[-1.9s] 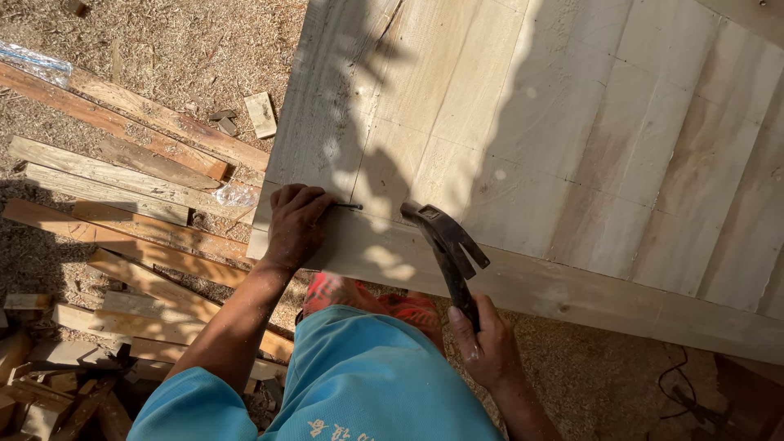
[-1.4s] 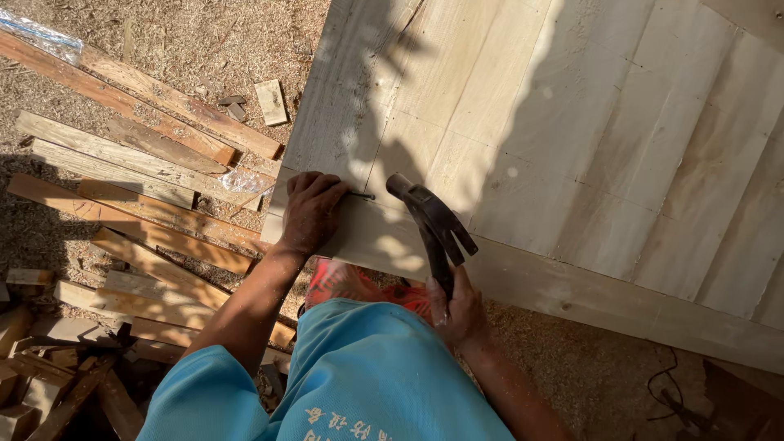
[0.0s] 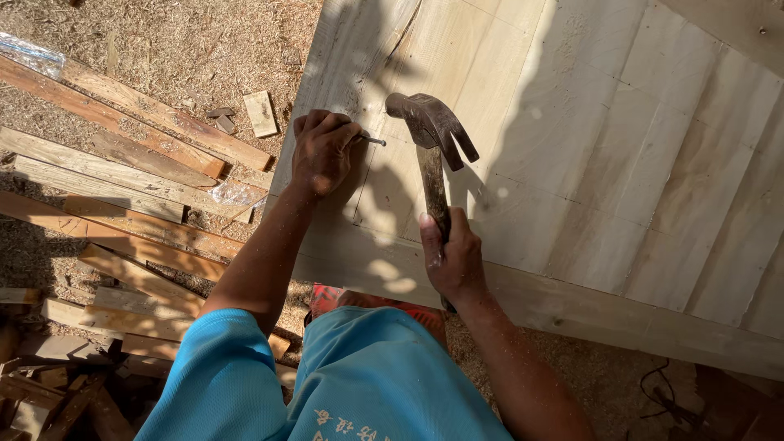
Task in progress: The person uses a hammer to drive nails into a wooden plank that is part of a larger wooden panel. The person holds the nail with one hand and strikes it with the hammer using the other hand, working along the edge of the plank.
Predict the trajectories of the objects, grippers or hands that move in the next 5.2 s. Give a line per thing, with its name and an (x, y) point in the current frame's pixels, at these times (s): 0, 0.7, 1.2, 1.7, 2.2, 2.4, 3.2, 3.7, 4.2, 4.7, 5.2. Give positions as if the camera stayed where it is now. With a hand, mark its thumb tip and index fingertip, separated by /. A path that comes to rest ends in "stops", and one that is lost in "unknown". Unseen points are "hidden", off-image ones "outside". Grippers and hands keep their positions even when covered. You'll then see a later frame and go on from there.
claw hammer: (431, 165) (462, 206) (452, 89) (465, 111) (479, 146) (493, 80) (477, 261) (474, 229) (499, 199) (457, 195) (507, 285)
long metal nail: (370, 140) (401, 60) (401, 58) (406, 56) outside outside (401, 125) (401, 142) (400, 146) (403, 144) (489, 168)
left hand: (358, 144)/(360, 139) (391, 54)/(389, 53) (393, 55)/(391, 50) (400, 54)/(399, 43) outside outside (379, 129)/(383, 116) (385, 139)/(390, 132) (380, 142)/(388, 136) (384, 143)/(394, 137) (469, 174)/(475, 161)
right hand: (424, 227)/(433, 235) (455, 236)/(461, 253) (451, 122)/(458, 137) (460, 143)/(472, 162) (471, 174)/(476, 195) (486, 124)/(488, 147) (482, 291)/(480, 306) (474, 262)/(475, 280) (467, 226)/(470, 230) (452, 231)/(459, 240) (499, 320)/(499, 332)

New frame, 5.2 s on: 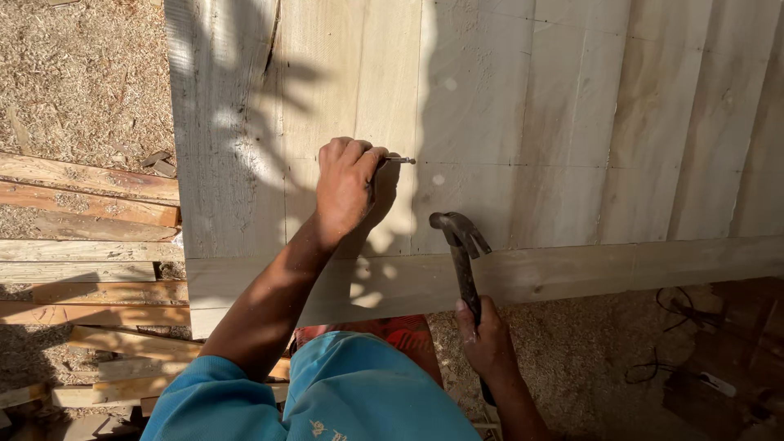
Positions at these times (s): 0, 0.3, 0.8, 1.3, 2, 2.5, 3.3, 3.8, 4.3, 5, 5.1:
claw hammer: (463, 267) (470, 239) (444, 195) (470, 244) (504, 218) (529, 254) (555, 200) (575, 246) (653, 221) (622, 262) (628, 259)
long metal nail: (399, 159) (396, 162) (394, 161) (416, 194) (423, 161) (463, 207) (509, 155) (530, 165) (531, 164) (609, 173) (609, 168)
left hand: (380, 172)/(382, 156) (378, 166)/(382, 151) (376, 162)/(383, 148) (404, 202)/(407, 181) (408, 166)/(410, 153) (447, 207)/(452, 201) (490, 163)/(499, 152) (514, 170)/(517, 163) (510, 168)/(516, 160) (590, 173)/(594, 168) (592, 169)/(598, 162)
right hand: (460, 307)/(465, 316) (467, 288)/(470, 293) (437, 236)/(444, 245) (467, 278)/(472, 287) (475, 250)/(476, 251) (522, 288)/(520, 298) (557, 233)/(560, 241) (578, 280)/(578, 290) (633, 253)/(620, 249) (623, 294)/(617, 303) (629, 292)/(621, 303)

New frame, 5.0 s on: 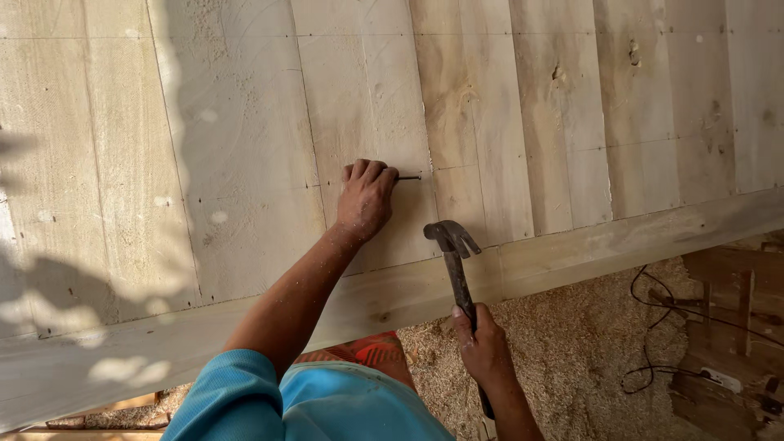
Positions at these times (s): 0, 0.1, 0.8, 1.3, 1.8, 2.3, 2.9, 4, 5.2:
claw hammer: (456, 272) (458, 268) (479, 219) (515, 268) (528, 263) (554, 189) (588, 233) (545, 178) (618, 216)
long metal nail: (408, 178) (411, 172) (416, 177) (486, 153) (516, 154) (520, 152) (536, 184) (437, 168) (535, 154)
left hand: (387, 182)/(391, 175) (392, 177)/(398, 168) (398, 189)/(404, 179) (469, 158)/(473, 153) (492, 164)/(500, 154) (496, 160)/(508, 149) (513, 196)/(521, 187) (415, 176)/(422, 165) (516, 161)/(523, 149)
right hand: (456, 309)/(462, 320) (458, 306)/(463, 319) (479, 258)/(479, 269) (512, 298)/(514, 312) (529, 294)/(522, 312) (548, 220)/(544, 237) (587, 264)/(587, 281) (570, 228)/(564, 229) (628, 251)/(622, 260)

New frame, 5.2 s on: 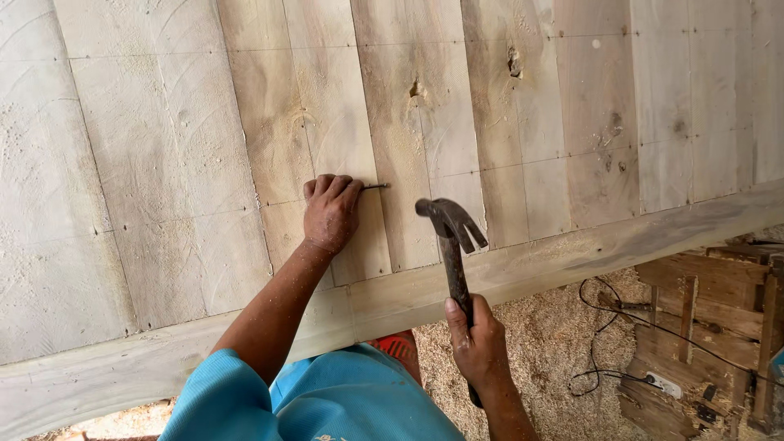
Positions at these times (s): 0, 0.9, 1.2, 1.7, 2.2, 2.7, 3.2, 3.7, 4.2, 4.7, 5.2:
claw hammer: (453, 260) (498, 265) (499, 266) (551, 217) (535, 234) (590, 208) (550, 216) (586, 248) (608, 188) (628, 223) (620, 186)
long metal nail: (375, 186) (433, 169) (465, 170) (471, 169) (483, 173) (484, 167) (491, 185) (561, 158) (570, 158) (581, 151) (586, 157)
left hand: (353, 194)/(360, 181) (416, 175)/(418, 169) (448, 176)/(452, 168) (452, 176)/(458, 166) (469, 179)/(472, 174) (469, 171)/(471, 163) (473, 198)/(482, 190) (546, 160)/(551, 151) (553, 162)/(560, 154) (567, 156)/(570, 149) (572, 164)/(577, 159)
right hand: (453, 303)/(457, 309) (494, 302)/(498, 313) (501, 299)/(504, 314) (529, 246)/(525, 248) (531, 264)/(531, 279) (581, 263)/(573, 267) (546, 255)/(541, 268) (587, 278)/(578, 291) (605, 216)/(598, 226) (630, 249)/(623, 262) (620, 222)/(617, 230)

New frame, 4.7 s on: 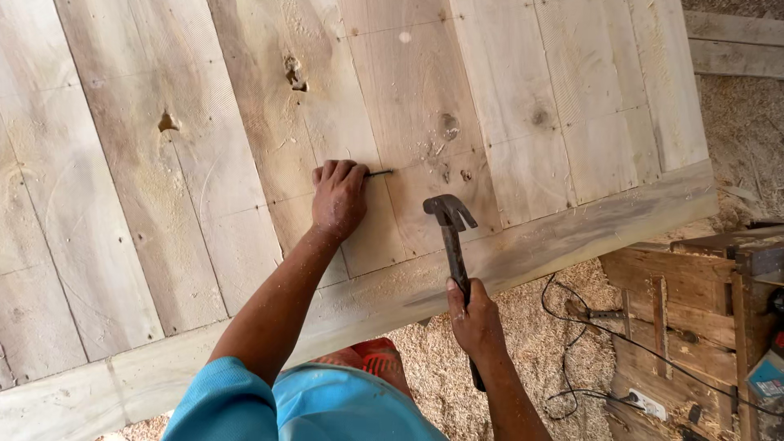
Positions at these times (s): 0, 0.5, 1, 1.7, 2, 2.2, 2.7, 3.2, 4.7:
claw hammer: (453, 251) (428, 209) (505, 273) (515, 184) (562, 221) (562, 210) (606, 180) (615, 210) (673, 169)
long metal nail: (380, 173) (381, 180) (468, 164) (470, 153) (496, 174) (494, 135) (489, 147) (548, 165) (575, 125)
left hand: (362, 181)/(365, 173) (364, 191)/(369, 184) (452, 170)/(453, 159) (456, 162)/(458, 153) (483, 179)/(483, 170) (478, 150)/(483, 136) (474, 154)/(475, 145) (534, 169)/(535, 164) (560, 133)/(564, 121)
right hand: (450, 285)/(457, 299) (429, 254)/(438, 262) (506, 301)/(507, 313) (520, 218)/(527, 228) (565, 247)/(566, 254) (565, 242)/(567, 254) (579, 203)/(574, 205) (620, 242)/(619, 257) (686, 206)/(673, 216)

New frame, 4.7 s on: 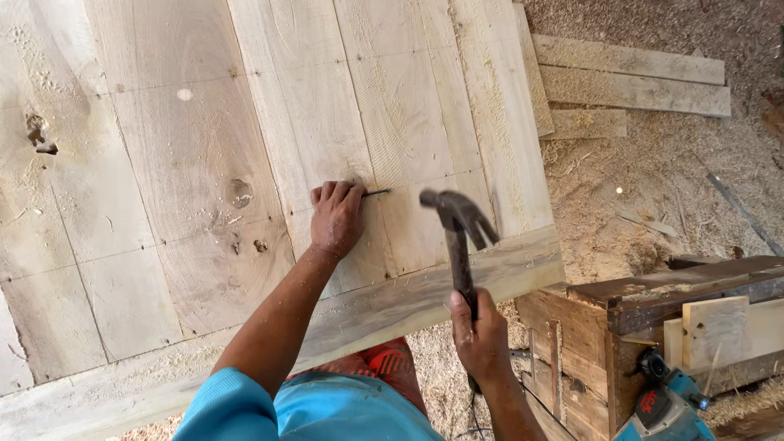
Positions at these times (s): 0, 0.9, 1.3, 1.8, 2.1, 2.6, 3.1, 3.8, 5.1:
claw hammer: (458, 251) (440, 251) (410, 235) (520, 279) (529, 251) (513, 212) (527, 259) (539, 211) (552, 174)
long metal nail: (376, 192) (357, 193) (358, 207) (442, 186) (443, 178) (445, 180) (466, 176) (477, 184) (468, 110)
left hand: (359, 200)/(363, 187) (338, 204)/(343, 194) (342, 209)/(344, 202) (426, 195)/(428, 189) (429, 182)/(432, 174) (431, 190)/(434, 182) (452, 176)/(454, 168) (461, 205)/(465, 198) (452, 121)/(458, 116)
right hand: (458, 297)/(459, 302) (441, 296)/(447, 303) (411, 272)/(422, 280) (520, 310)/(518, 324) (536, 288)/(532, 300) (515, 248)/(517, 254) (525, 287)/(526, 304) (542, 263)/(547, 273) (559, 202)/(563, 208)

